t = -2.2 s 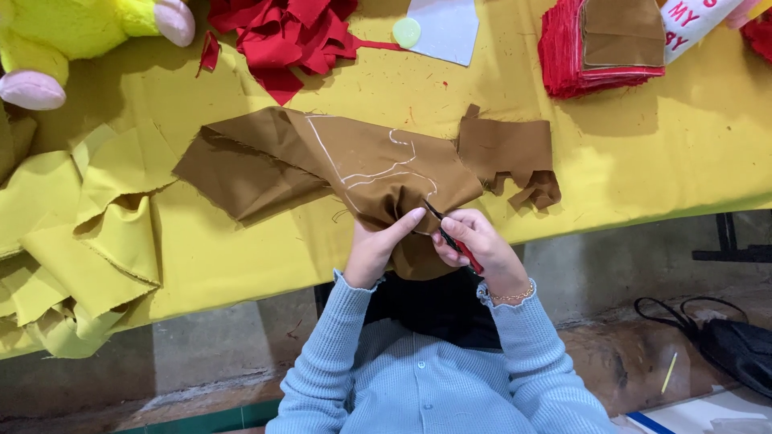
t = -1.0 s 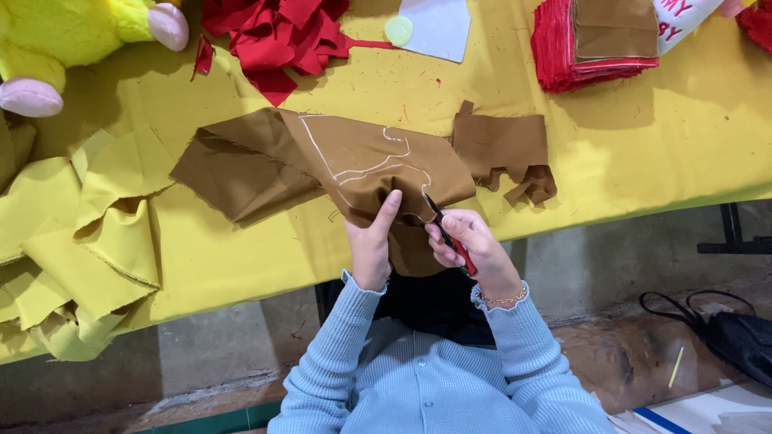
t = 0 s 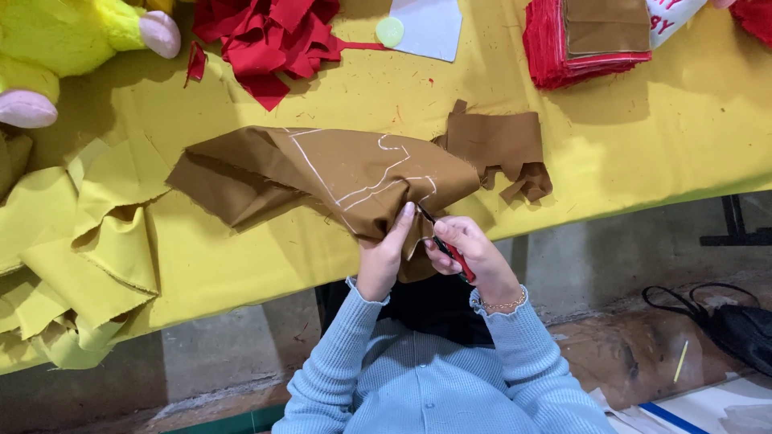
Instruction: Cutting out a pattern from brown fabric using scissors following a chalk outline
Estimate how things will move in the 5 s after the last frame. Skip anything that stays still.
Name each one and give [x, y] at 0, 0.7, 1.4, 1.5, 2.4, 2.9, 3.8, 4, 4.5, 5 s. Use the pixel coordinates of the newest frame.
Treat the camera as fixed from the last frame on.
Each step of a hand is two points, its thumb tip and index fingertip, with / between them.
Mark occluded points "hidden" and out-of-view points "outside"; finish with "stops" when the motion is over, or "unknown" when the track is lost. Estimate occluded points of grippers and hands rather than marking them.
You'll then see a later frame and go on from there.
red-handled snip scissors: [445, 244] [446, 244] [446, 243] [446, 243] [454, 237] [476, 239] [435, 217] [430, 207] [458, 196] [450, 230]
left hand: [415, 206]/[394, 179] [420, 213]/[400, 186] [419, 214]/[399, 188] [419, 213]/[399, 187] [408, 210]/[388, 187] [412, 217]/[391, 199] [411, 195]/[404, 189] [390, 180]/[367, 159] [392, 187]/[368, 160] [400, 196]/[384, 171]
right hand: [435, 221]/[426, 247] [438, 223]/[429, 243] [435, 223]/[428, 245] [435, 223]/[428, 245] [452, 230]/[438, 240] [479, 218]/[453, 228] [425, 204]/[412, 205] [418, 192]/[405, 191] [448, 192]/[433, 189] [445, 221]/[426, 220]

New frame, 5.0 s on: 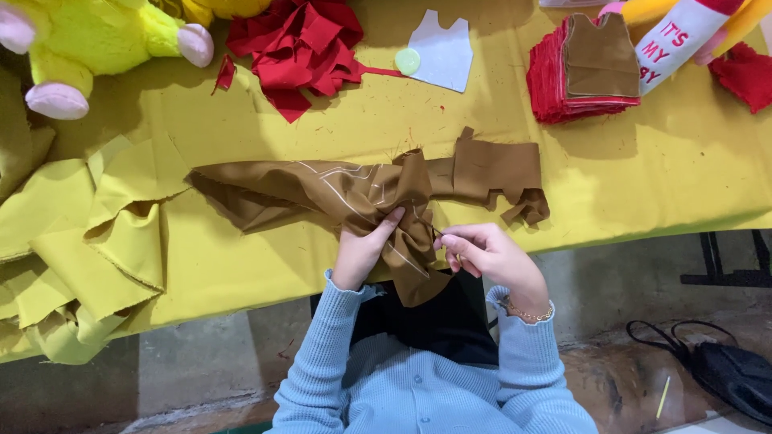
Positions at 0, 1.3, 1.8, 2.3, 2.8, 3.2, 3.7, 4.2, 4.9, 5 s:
left hand: [408, 211]/[393, 188] [431, 231]/[420, 207] [425, 234]/[416, 210] [424, 237]/[417, 212] [426, 236]/[420, 212] [430, 236]/[420, 211] [428, 235]/[419, 210] [426, 229]/[411, 205] stops
right hand: [449, 239]/[431, 236] [441, 237]/[428, 242] [442, 244]/[425, 240] [442, 246]/[427, 252] [441, 249]/[426, 246] [441, 245]/[428, 250] [440, 244]/[424, 246] [438, 241]/[425, 252] stops

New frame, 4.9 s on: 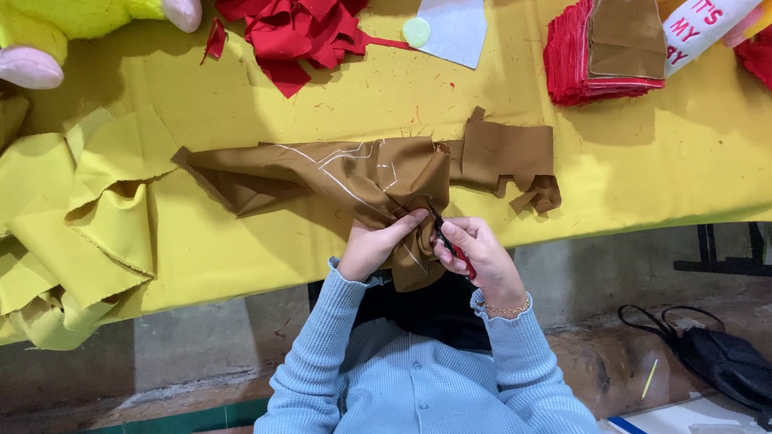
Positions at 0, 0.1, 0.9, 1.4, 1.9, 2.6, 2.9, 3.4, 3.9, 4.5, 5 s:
red-handled snip scissors: [450, 241] [450, 241] [447, 241] [447, 241] [441, 243] [432, 240] stops
left hand: [426, 218]/[413, 191] [426, 219]/[414, 190] [429, 219]/[418, 187] [429, 222]/[417, 185] [414, 203]/[395, 174] [411, 209]/[392, 185] [414, 207]/[394, 182] [410, 210]/[389, 183] stops
right hand: [443, 223]/[435, 238] [442, 223]/[434, 239] [439, 221]/[439, 240] [437, 220]/[443, 242] [433, 223]/[438, 246] [428, 220]/[424, 241] stops

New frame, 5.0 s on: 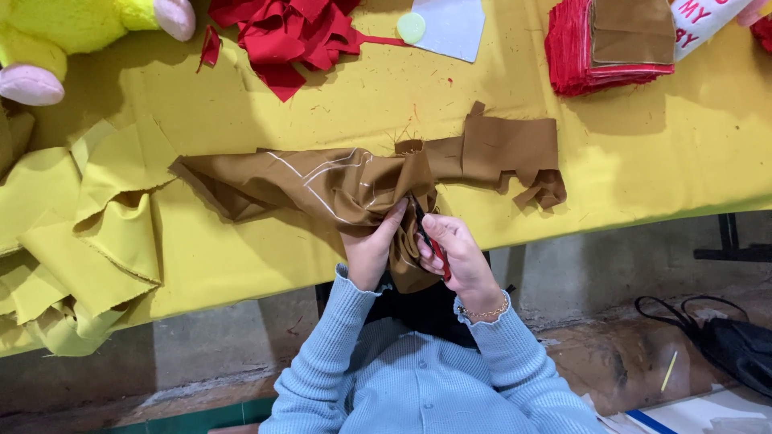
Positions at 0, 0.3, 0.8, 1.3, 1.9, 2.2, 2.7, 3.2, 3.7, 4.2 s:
red-handled snip scissors: [431, 237] [431, 238] [433, 237] [433, 233] [439, 240] [443, 236] [459, 236] [457, 238] [446, 235] [442, 232]
left hand: [411, 210]/[386, 180] [409, 210]/[385, 181] [412, 210]/[390, 187] [409, 209]/[390, 186] [404, 202]/[383, 175] [424, 213]/[401, 188] [427, 211]/[411, 192] [400, 192]/[370, 170] [401, 194]/[378, 174] [410, 198]/[377, 176]
right hand: [426, 217]/[427, 239] [425, 215]/[427, 239] [429, 216]/[422, 236] [431, 212]/[426, 237] [435, 218]/[419, 234] [441, 214]/[426, 231] [442, 208]/[448, 232] [449, 218]/[431, 221] [438, 215]/[422, 227] [436, 212]/[422, 226]

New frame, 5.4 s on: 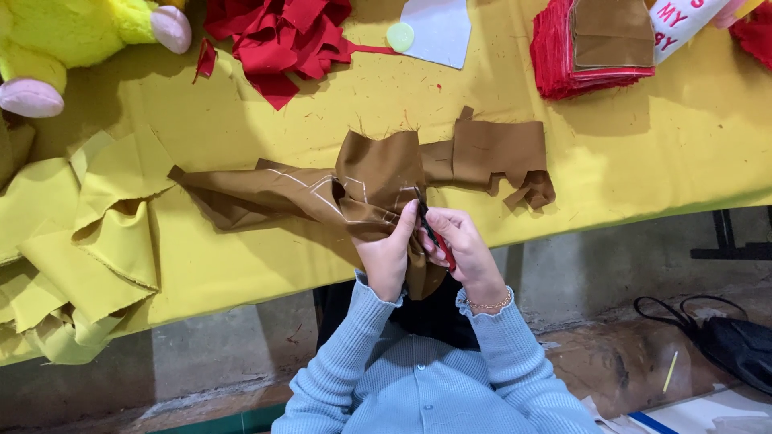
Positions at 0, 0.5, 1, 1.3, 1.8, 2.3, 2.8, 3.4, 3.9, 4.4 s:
red-handled snip scissors: [435, 231] [435, 235] [436, 237] [436, 237] [436, 238] [437, 239] [454, 228] [448, 203] [445, 215] [440, 212]
left hand: [415, 201]/[399, 197] [415, 205]/[401, 208] [420, 209]/[410, 214] [416, 206]/[407, 215] [417, 210]/[406, 213] [424, 211]/[407, 206] [415, 203]/[377, 178] [367, 227]/[365, 262] [419, 174]/[405, 157] [408, 200]/[403, 190]
right hand: [426, 211]/[419, 230] [431, 213]/[423, 233] [431, 214]/[420, 233] [433, 214]/[421, 231] [430, 218]/[423, 235] [432, 216]/[426, 234] [459, 208]/[434, 213] [448, 194]/[428, 190] [445, 223]/[421, 200] [435, 202]/[419, 188]

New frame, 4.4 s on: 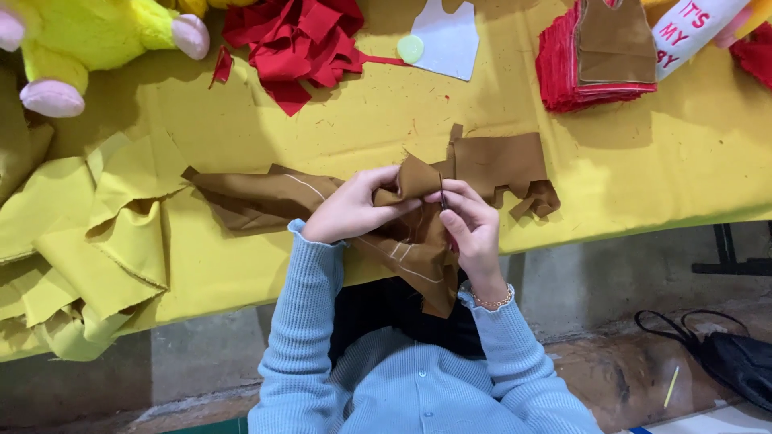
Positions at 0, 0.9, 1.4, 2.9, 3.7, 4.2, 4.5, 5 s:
red-handled snip scissors: [446, 219] [478, 214] [457, 239] [449, 230] stops
left hand: [416, 207]/[411, 197] [411, 205]/[434, 201] [416, 200]/[422, 165] [428, 200]/[430, 158] [426, 199]/[430, 158] [427, 202]/[434, 163] [424, 196]/[430, 157] [424, 197]/[435, 162]
right hand: [442, 210]/[426, 195] [476, 196]/[457, 193] [445, 216]/[435, 228] [445, 211]/[428, 215] [452, 221]/[429, 231] [447, 218]/[430, 230] stops

